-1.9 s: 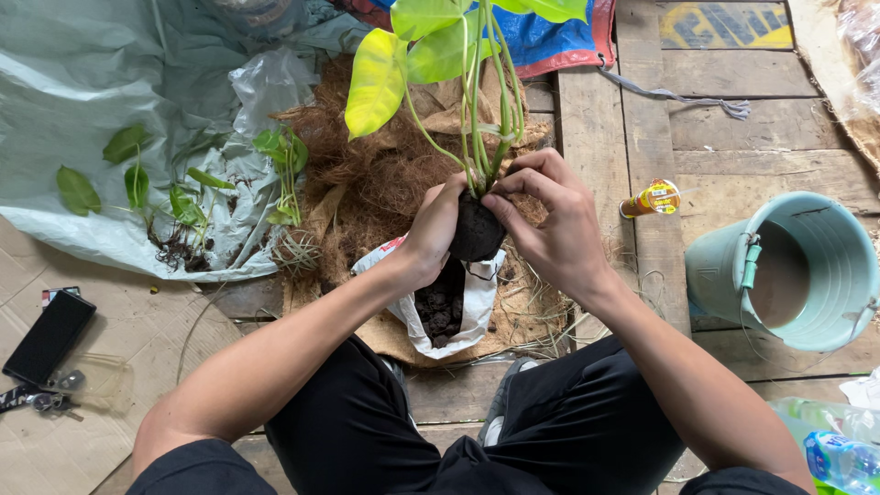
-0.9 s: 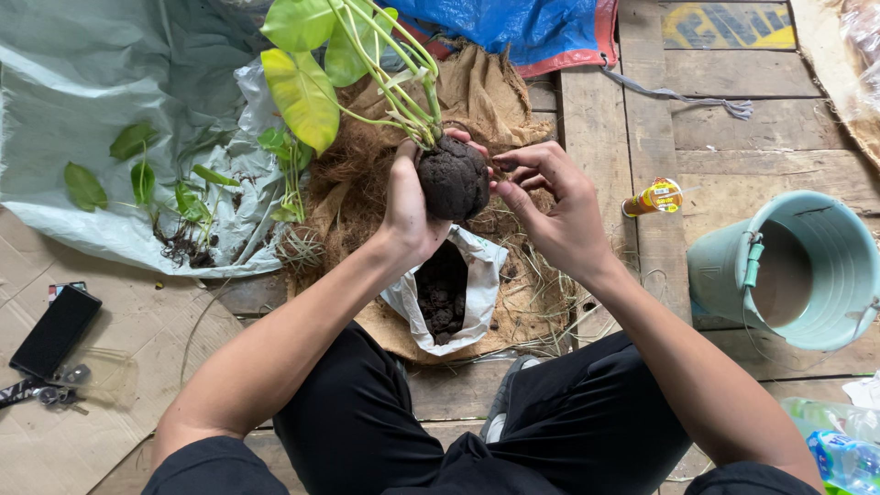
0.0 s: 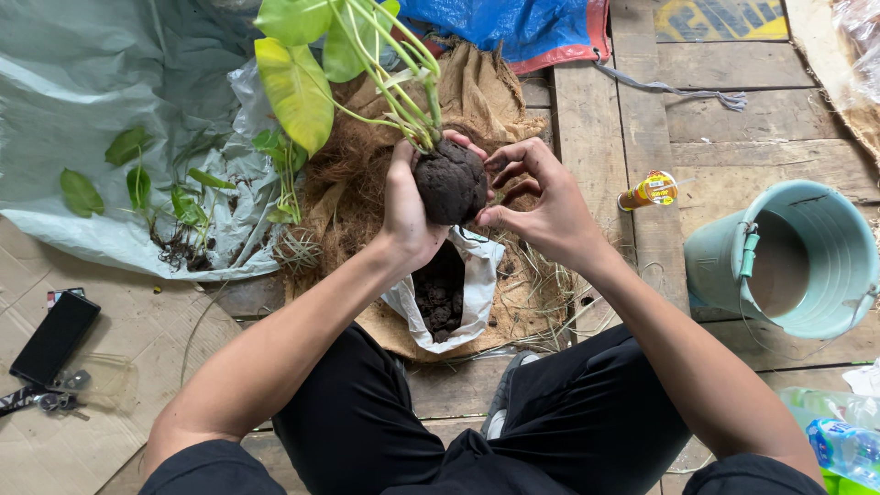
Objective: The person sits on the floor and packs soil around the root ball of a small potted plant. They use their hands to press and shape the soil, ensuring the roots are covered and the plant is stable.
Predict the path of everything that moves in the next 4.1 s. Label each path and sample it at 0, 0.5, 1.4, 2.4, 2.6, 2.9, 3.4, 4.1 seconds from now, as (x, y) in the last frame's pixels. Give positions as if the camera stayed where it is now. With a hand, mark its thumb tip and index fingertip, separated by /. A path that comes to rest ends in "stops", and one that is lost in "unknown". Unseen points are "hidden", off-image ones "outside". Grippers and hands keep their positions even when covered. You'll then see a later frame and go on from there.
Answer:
leafy green plant with a dark soil root ball: (450, 180) (446, 175) (452, 177) (461, 202) (461, 208) (450, 188) (465, 175) (499, 187)
left hand: (406, 137)/(461, 148) (406, 137)/(452, 141) (408, 142)/(456, 140) (445, 145)/(480, 172) (446, 151)/(485, 182) (423, 141)/(464, 157) (428, 139)/(470, 140) (474, 153)/(500, 161)
right hand: (477, 218)/(493, 170) (471, 221)/(494, 169) (475, 211)/(497, 168) (521, 184)/(517, 160) (509, 184)/(503, 162) (496, 174)/(488, 148) (511, 147)/(469, 145) (531, 153)/(492, 151)

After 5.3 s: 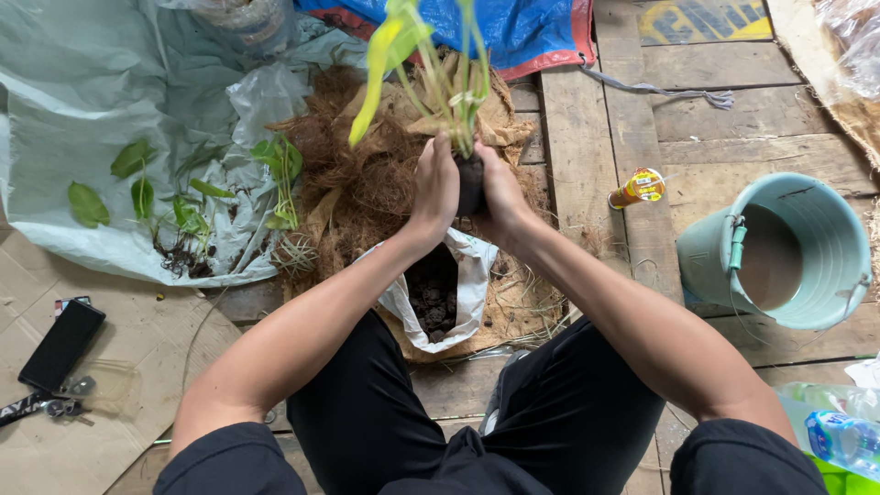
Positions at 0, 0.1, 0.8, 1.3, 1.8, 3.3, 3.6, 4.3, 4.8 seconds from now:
leafy green plant with a dark soil root ball: (469, 180) (470, 175) (486, 177) (493, 179) (505, 172) (462, 161) (453, 165) (439, 182) (430, 184)
left hand: (439, 131)/(465, 143) (433, 121)/(465, 129) (492, 242)/(472, 115) (493, 245)/(484, 124) (497, 226)/(490, 131) (403, 126)/(441, 122) (404, 128)/(445, 128) (417, 132)/(472, 113) (412, 137)/(476, 119)
right hand: (480, 147)/(454, 159) (490, 144)/(461, 156) (501, 128)/(459, 162) (510, 130)/(462, 164) (525, 117)/(472, 144) (473, 150)/(452, 147) (458, 162)/(453, 139) (466, 190)/(456, 147) (510, 150)/(503, 135)

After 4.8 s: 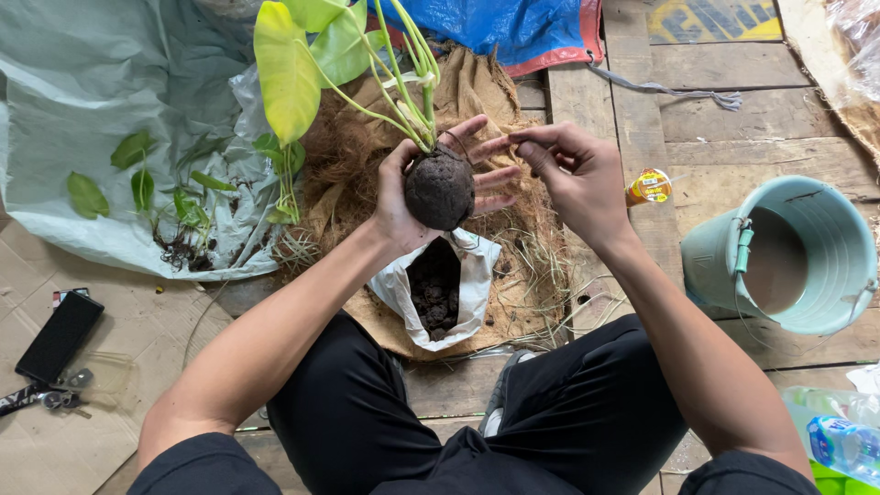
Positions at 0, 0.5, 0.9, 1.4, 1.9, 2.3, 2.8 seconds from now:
leafy green plant with a dark soil root ball: (439, 186) (446, 201) (443, 200) (441, 166) (468, 154) (465, 160) (447, 176)
left hand: (422, 137)/(487, 119) (439, 152)/(507, 142) (429, 145)/(499, 141) (411, 129)/(456, 122) (421, 131)/(423, 106) (431, 133)/(450, 143) (409, 134)/(457, 137)
right hand: (522, 152)/(515, 137) (493, 180)/(494, 168) (525, 147)/(523, 102) (446, 197)/(461, 140) (480, 161)/(466, 147) (475, 172)/(466, 151) (458, 193)/(457, 158)

